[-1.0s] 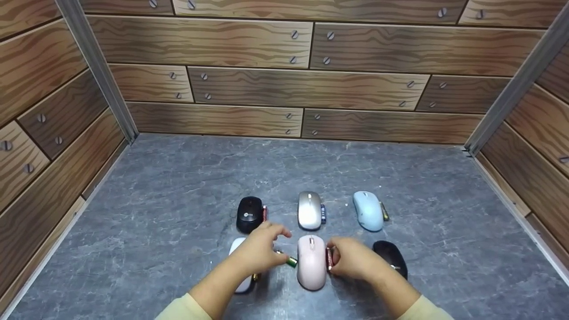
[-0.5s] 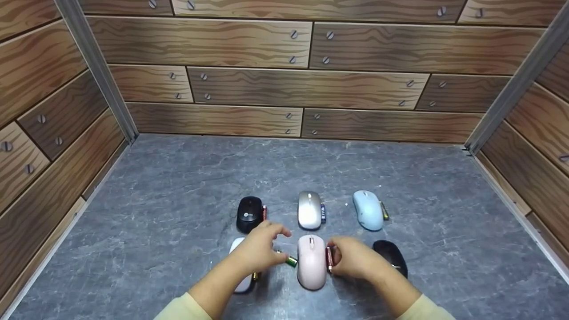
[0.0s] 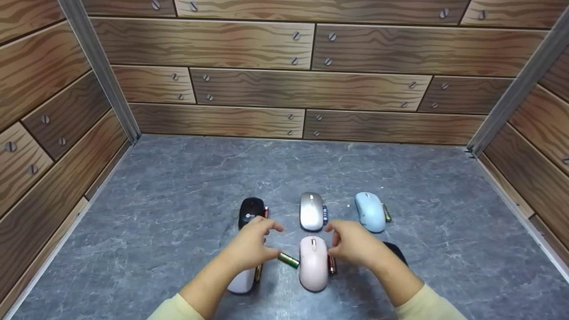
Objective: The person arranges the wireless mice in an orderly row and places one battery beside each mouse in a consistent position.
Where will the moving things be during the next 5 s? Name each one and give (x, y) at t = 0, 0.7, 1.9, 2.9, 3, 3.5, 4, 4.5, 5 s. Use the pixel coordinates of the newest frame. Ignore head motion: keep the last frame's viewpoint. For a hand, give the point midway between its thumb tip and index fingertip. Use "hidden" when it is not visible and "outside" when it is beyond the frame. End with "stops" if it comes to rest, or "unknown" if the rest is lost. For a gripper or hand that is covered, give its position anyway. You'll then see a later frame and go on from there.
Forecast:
green and gold battery: (288, 260) (288, 260) (278, 264) (289, 259) (296, 255) (341, 235) (389, 238) (408, 247) (407, 255)
left hand: (290, 243) (272, 243) (272, 244) (281, 243) (285, 242) (312, 235) (333, 234) (347, 242) (345, 244)
right hand: (334, 243) (297, 244) (289, 270) (300, 264) (305, 259) (347, 239) (392, 241) (411, 252) (411, 259)

